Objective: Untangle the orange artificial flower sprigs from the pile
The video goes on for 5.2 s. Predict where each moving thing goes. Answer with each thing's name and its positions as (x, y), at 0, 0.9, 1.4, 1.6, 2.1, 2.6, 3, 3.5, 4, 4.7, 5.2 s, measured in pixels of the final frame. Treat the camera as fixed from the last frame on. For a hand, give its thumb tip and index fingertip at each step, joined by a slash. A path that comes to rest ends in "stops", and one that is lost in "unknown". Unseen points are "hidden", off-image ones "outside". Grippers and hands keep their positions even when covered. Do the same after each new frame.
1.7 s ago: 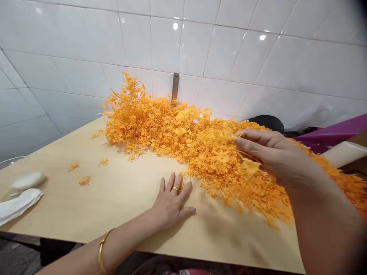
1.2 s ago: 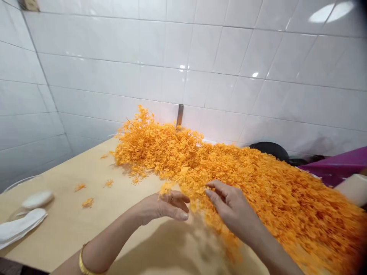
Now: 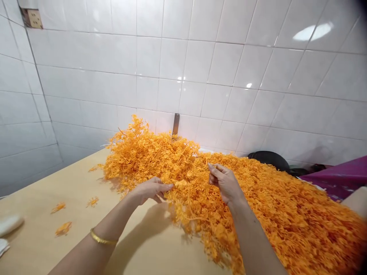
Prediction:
orange artificial flower sprig: (183, 206) (175, 213) (172, 218) (172, 222) (173, 226) (169, 234) (170, 227) (173, 230) (173, 228) (173, 231) (180, 225)
left hand: (174, 186)/(166, 193) (187, 183)/(187, 184) (185, 188)/(180, 196) (187, 191)/(180, 200) (189, 197)/(182, 204) (182, 187)/(178, 194) (178, 183)/(178, 190) (183, 188)/(181, 200) (179, 184)/(178, 197) (175, 183)/(172, 195) (184, 187)/(184, 199)
right hand: (209, 164)/(213, 174) (193, 174)/(192, 172) (185, 178)/(190, 187) (208, 167)/(209, 176) (183, 188)/(186, 193) (207, 170)/(205, 167) (179, 190)/(184, 197) (221, 166)/(222, 171) (183, 195)/(185, 192) (207, 172)/(212, 185) (184, 187)/(193, 194)

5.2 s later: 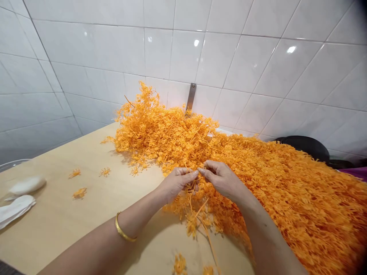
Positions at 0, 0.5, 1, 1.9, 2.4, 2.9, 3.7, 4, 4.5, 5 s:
orange artificial flower sprig: (192, 208) (193, 205) (241, 141) hidden hidden hidden hidden hidden hidden hidden
orange artificial flower sprig: hidden hidden hidden hidden hidden hidden (209, 165) (198, 172) (202, 209) (202, 206)
left hand: (199, 169)/(198, 181) (199, 160)/(196, 170) (251, 154)/(236, 136) (205, 247)/(208, 191) (130, 184)/(118, 160) (174, 201)/(170, 177) (212, 163)/(209, 165) (195, 156)/(194, 159) (204, 170)/(199, 176) (202, 171)/(196, 183)
right hand: (199, 168)/(209, 177) (242, 150)/(245, 144) (226, 153)/(227, 159) unknown

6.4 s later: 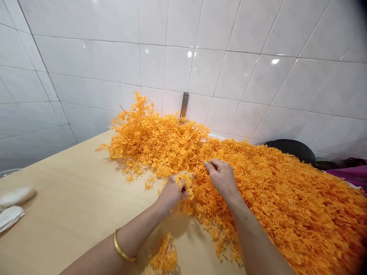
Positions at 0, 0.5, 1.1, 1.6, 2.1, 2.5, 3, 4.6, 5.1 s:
orange artificial flower sprig: hidden (178, 215) (170, 222) (179, 209) (175, 214) (176, 218) (175, 220) (179, 211) (179, 210)
right hand: (206, 162)/(211, 174) (234, 159)/(232, 160) (190, 183)/(192, 189) (206, 160)/(211, 172) (218, 161)/(215, 161) (198, 175)/(209, 184) unknown

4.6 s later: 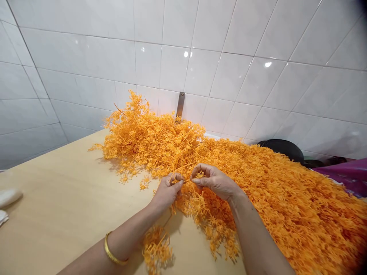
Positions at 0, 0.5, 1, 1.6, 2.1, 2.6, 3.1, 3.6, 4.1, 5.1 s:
orange artificial flower sprig: (174, 210) (174, 210) (168, 214) (169, 217) (169, 216) (171, 220) (167, 219) (169, 215) stops
left hand: (187, 182)/(185, 183) (189, 179)/(186, 187) (185, 176)/(183, 186) (188, 176)/(186, 185) (192, 173)/(191, 181) (189, 182)/(185, 188) (188, 180)/(181, 188) (185, 178)/(180, 186) (182, 176)/(177, 185) (184, 178)/(179, 188)
right hand: (194, 179)/(195, 177) (195, 169)/(201, 174) (231, 155)/(231, 158) (192, 170)/(199, 175) (199, 160)/(204, 171) (229, 161)/(225, 160) (196, 173)/(208, 180) (221, 164)/(220, 169) (197, 172)/(207, 182) (196, 177)/(200, 184)

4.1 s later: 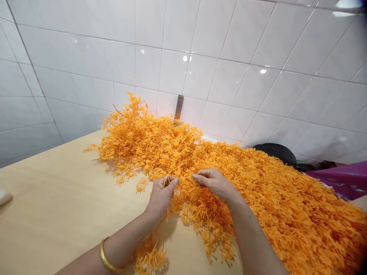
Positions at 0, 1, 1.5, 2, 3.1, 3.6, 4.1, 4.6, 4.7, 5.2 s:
orange artificial flower sprig: (165, 216) (166, 217) (169, 209) (201, 148) (164, 74) (158, 117) hidden hidden hidden hidden
orange artificial flower sprig: hidden hidden hidden hidden hidden hidden (169, 185) (183, 196) (185, 191) (208, 179)
left hand: (179, 178)/(175, 187) (181, 180)/(176, 190) (189, 180)/(182, 191) (206, 151)/(194, 160) (183, 92)/(166, 106) (166, 132)/(160, 139) (172, 149)/(172, 154) unknown
right hand: (194, 174)/(204, 184) (193, 180)/(197, 186) (202, 167)/(212, 176) (219, 152)/(222, 160) (250, 192)/(246, 193) (154, 255)/(154, 226) (210, 166)/(202, 163) (179, 168)/(179, 165) (186, 162)/(187, 168) (221, 149)/(220, 157)

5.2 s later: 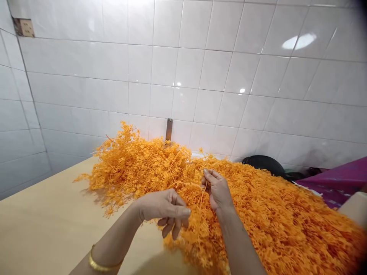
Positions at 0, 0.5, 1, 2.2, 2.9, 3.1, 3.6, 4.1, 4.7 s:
orange artificial flower sprig: (195, 200) (171, 214) (171, 222) (186, 236) (184, 241) (186, 243) (182, 243) (185, 247) (186, 250)
left hand: (191, 203)/(187, 221) (179, 172)/(178, 180) (182, 178)/(178, 188) (200, 193)/(199, 199) (194, 191)/(195, 199) (196, 193)/(194, 205) (196, 192)/(197, 205) (199, 197)/(205, 201) (199, 199)/(204, 204)
right hand: (203, 169)/(204, 176) (176, 182)/(178, 192) (196, 175)/(193, 177) (220, 174)/(218, 181) (200, 179)/(201, 184) (200, 177)/(204, 187) (210, 174)/(214, 185) (208, 178)/(209, 182) (201, 178)/(200, 187)

